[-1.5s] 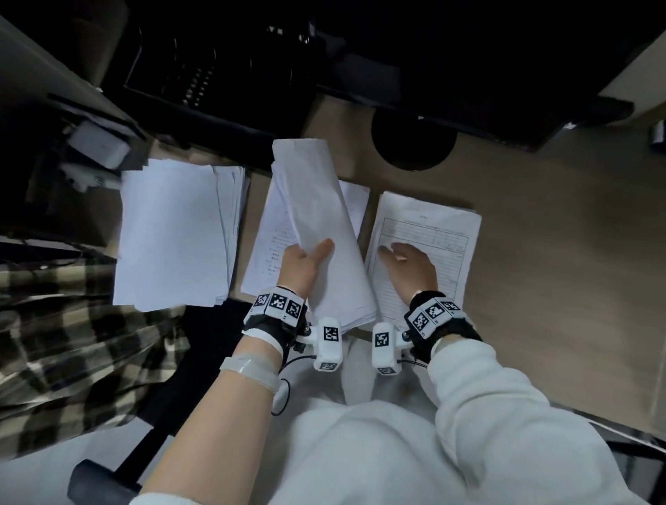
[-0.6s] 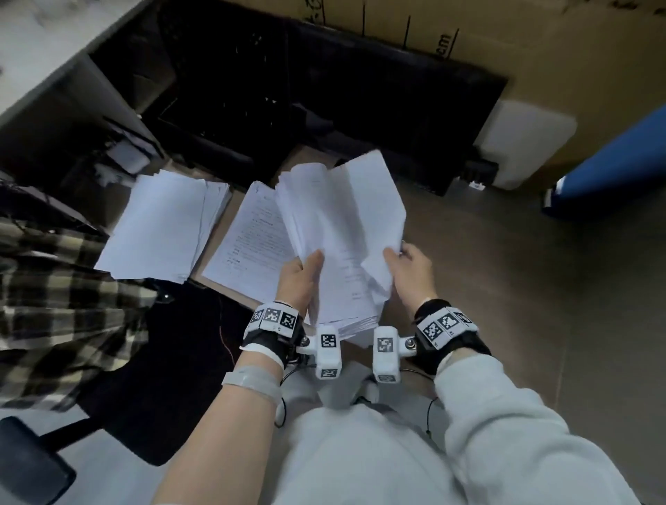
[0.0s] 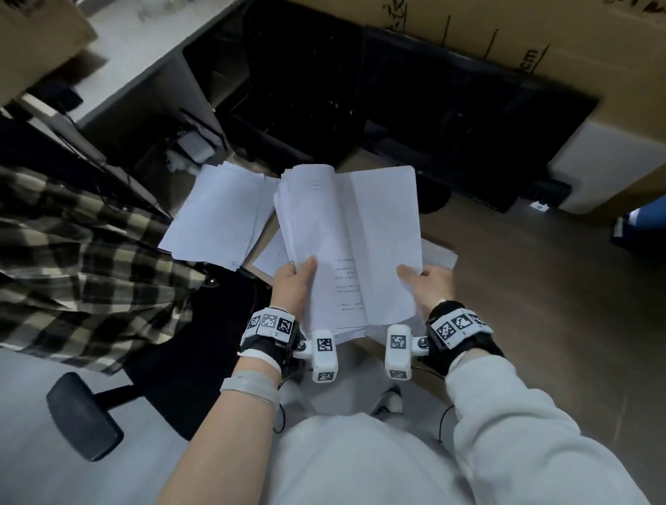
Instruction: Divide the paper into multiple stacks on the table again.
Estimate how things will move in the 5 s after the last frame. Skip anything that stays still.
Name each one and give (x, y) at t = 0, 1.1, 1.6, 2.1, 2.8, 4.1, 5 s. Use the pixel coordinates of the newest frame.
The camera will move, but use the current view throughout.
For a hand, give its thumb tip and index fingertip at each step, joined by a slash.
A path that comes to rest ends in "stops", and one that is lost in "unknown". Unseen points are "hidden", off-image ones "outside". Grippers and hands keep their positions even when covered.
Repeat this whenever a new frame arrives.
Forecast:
bundle of white papers: (317, 248) (190, 201) (234, 202) (255, 219) (243, 220) (326, 236) (336, 247)
blank white sheet: (385, 242) (214, 212) stops
sheet with sparse printed text: hidden hidden (271, 194) (375, 226) (316, 229) (295, 219) (295, 219)
printed form sheet: hidden hidden hidden hidden hidden (368, 247) (414, 281)
left hand: (318, 260)/(321, 269) (187, 213)/(193, 217) (241, 209)/(246, 217) (255, 231)/(256, 236) (241, 227)/(241, 234) (329, 250)/(327, 259) (335, 254)/(333, 259)
right hand: (401, 269)/(407, 287) (196, 221)/(217, 203) (275, 210)/(273, 223) (386, 233)/(375, 243) (303, 253)/(325, 253) (379, 258)/(378, 262) (390, 292)/(407, 284)

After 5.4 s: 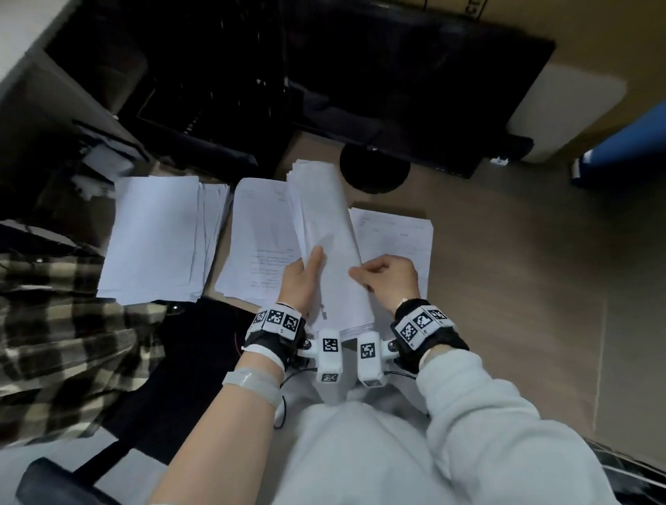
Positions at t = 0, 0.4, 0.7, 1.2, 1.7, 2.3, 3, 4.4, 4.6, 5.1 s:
bundle of white papers: (329, 242) (311, 235) (271, 213) (249, 195) (265, 230) (103, 260) (94, 255) (237, 221) (245, 219) (186, 217)
blank white sheet: hidden hidden hidden (308, 182) (327, 207) (183, 232) (134, 233) stops
sheet with QR code: hidden hidden hidden hidden hidden hidden hidden (278, 210) (263, 186) (303, 150)
left hand: (321, 247)/(328, 260) (298, 242)/(315, 255) (263, 219)/(285, 247) (252, 225)/(253, 229) (275, 252)/(278, 258) (125, 282)/(130, 287) (99, 274)/(108, 280) (248, 231)/(270, 235) (256, 243)/(260, 242) (197, 234)/(198, 232)
right hand: (349, 272)/(360, 269) (349, 252)/(351, 248) (283, 261)/(297, 232) (319, 221)/(315, 219) (355, 232)/(364, 251) (241, 253)/(250, 261) (140, 260)/(159, 231) (306, 221)/(295, 220) (285, 208)/(293, 211) (333, 184)/(344, 193)

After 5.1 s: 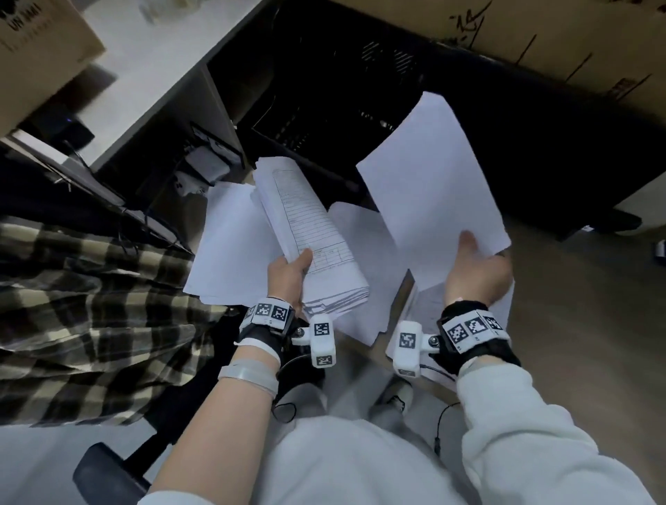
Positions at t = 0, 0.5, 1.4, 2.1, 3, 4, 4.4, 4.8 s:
bundle of white papers: (308, 237) (264, 259) (375, 246) (435, 263) (401, 289) (445, 282) (460, 281) (500, 285)
sheet with QR code: (435, 193) (363, 258) (350, 265) stops
sheet with printed table: hidden hidden (369, 234) (488, 252) (451, 303) (466, 317) (475, 310) (477, 289)
left hand: (315, 255)/(316, 253) (266, 279)/(268, 278) (358, 245)/(381, 255) (433, 288)/(435, 290) (403, 308)/(402, 310) (442, 303)/(441, 308) (459, 303)/(455, 306) (500, 291)/(504, 313)
right hand: (472, 233)/(473, 241) (328, 303)/(331, 295) (396, 304)/(398, 253) (542, 301)/(541, 325) (442, 359)/(439, 345) (503, 329)/(503, 327) (520, 336)/(533, 334) (515, 341)/(518, 294)

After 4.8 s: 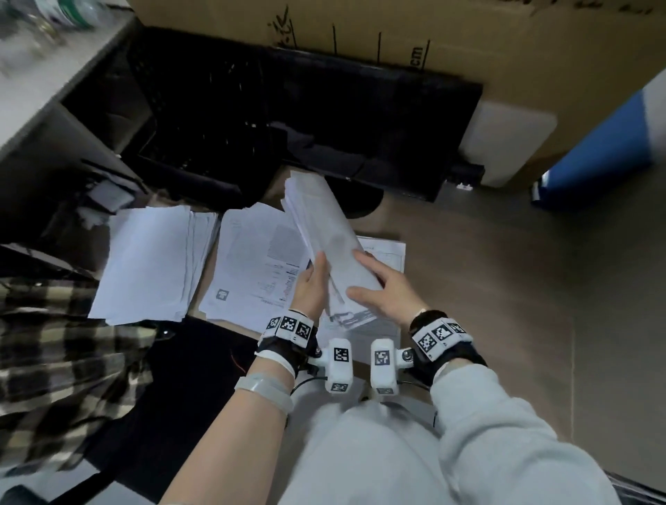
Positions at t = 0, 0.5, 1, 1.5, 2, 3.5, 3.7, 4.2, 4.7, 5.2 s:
bundle of white papers: (329, 246) (308, 240) (272, 238) (226, 255) (79, 286) (193, 251) (203, 238) (198, 236) (208, 240) (198, 239)
blank white sheet: hidden (344, 206) (333, 234) (295, 248) (196, 254) (141, 264) stops
sheet with yellow highlights: hidden hidden (285, 229) (237, 248) (89, 278) (207, 242) (223, 231) (207, 215) (220, 220) (211, 219)
left hand: (326, 251)/(343, 272) (319, 253)/(322, 264) (275, 262)/(277, 258) (235, 282)/(235, 281) (104, 303)/(105, 304) (172, 257)/(202, 263) (190, 247)/(211, 254) (211, 245)/(218, 250) (212, 241)/(233, 255) (210, 257)/(219, 257)
right hand: (346, 293)/(353, 252) (343, 266)/(351, 250) (346, 257)/(340, 270) (316, 273)/(318, 286) (241, 275)/(238, 282) (234, 264)/(224, 268) (243, 255)/(232, 255) (219, 249)/(224, 246) (232, 259)/(253, 257) (239, 239)/(255, 264)

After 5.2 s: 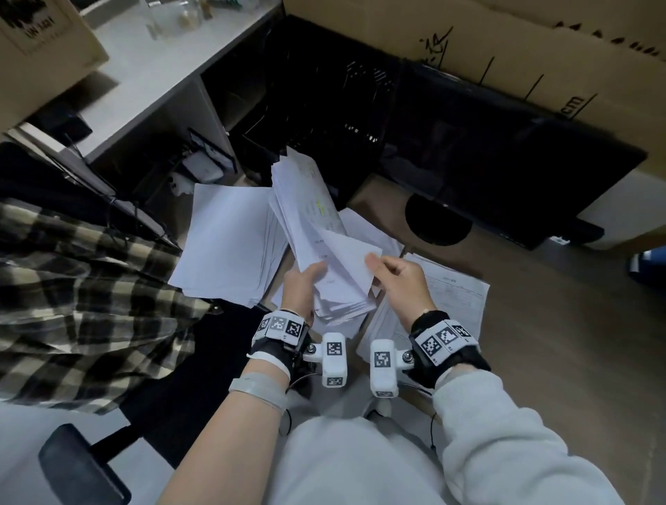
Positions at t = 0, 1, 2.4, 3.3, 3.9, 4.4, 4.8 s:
bundle of white papers: (316, 242) (252, 253) (354, 265) (379, 274) (389, 293) (435, 284) (419, 268)
sheet with yellow highlights: (331, 224) (348, 268) (317, 266) stops
printed form sheet: hidden hidden (363, 252) (426, 306) (452, 319) (451, 310) (451, 310)
left hand: (327, 264)/(329, 262) (253, 276)/(257, 272) (341, 260)/(357, 274) (381, 295)/(375, 293) (391, 315)/(388, 316) (425, 291)/(427, 315) (418, 287)/(420, 299)
right hand: (370, 255)/(378, 284) (295, 303)/(306, 286) (385, 301)/(386, 286) (411, 342)/(409, 335) (428, 359)/(428, 339) (441, 364)/(457, 295) (428, 339)/(451, 282)

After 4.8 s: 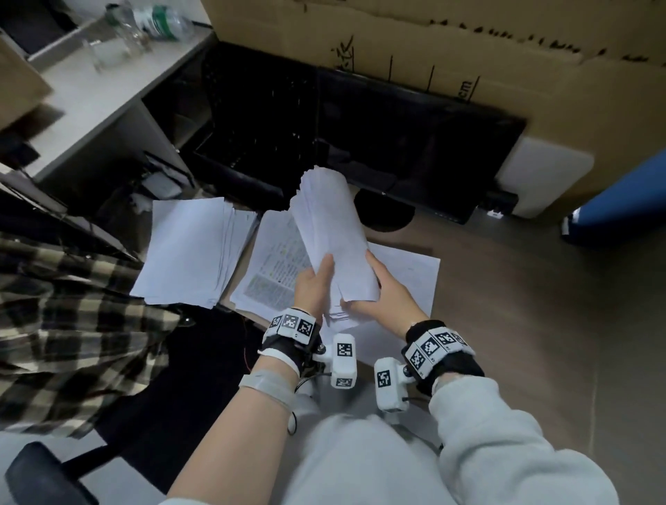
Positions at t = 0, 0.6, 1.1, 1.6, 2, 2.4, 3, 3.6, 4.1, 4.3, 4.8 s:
bundle of white papers: (335, 239) (304, 230) (257, 264) (205, 270) (211, 254) (219, 244) (256, 246) (194, 250) (123, 247) (139, 245) (188, 228)
sheet with text column: hidden (370, 214) (316, 260) (310, 260) (304, 258) (309, 248) stops
blank white sheet: hidden hidden hidden hidden hidden hidden (281, 193) (202, 221) (132, 210) (118, 211) (118, 211)
left hand: (335, 257)/(340, 268) (298, 240)/(302, 249) (252, 277)/(255, 284) (202, 286)/(204, 288) (203, 271)/(210, 273) (203, 247)/(228, 258) (265, 263)/(268, 263) (199, 272)/(202, 269) (126, 274)/(129, 276) (131, 262)/(142, 266) (187, 238)/(202, 255)
right hand: (347, 301)/(368, 251) (378, 252)/(373, 260) (346, 289)/(342, 293) (317, 287)/(322, 294) (277, 276)/(306, 263) (228, 285)/(241, 250) (335, 245)/(338, 258) (288, 275)/(282, 279) (211, 266)/(211, 262) (189, 256)/(212, 239) (193, 269)/(213, 232)

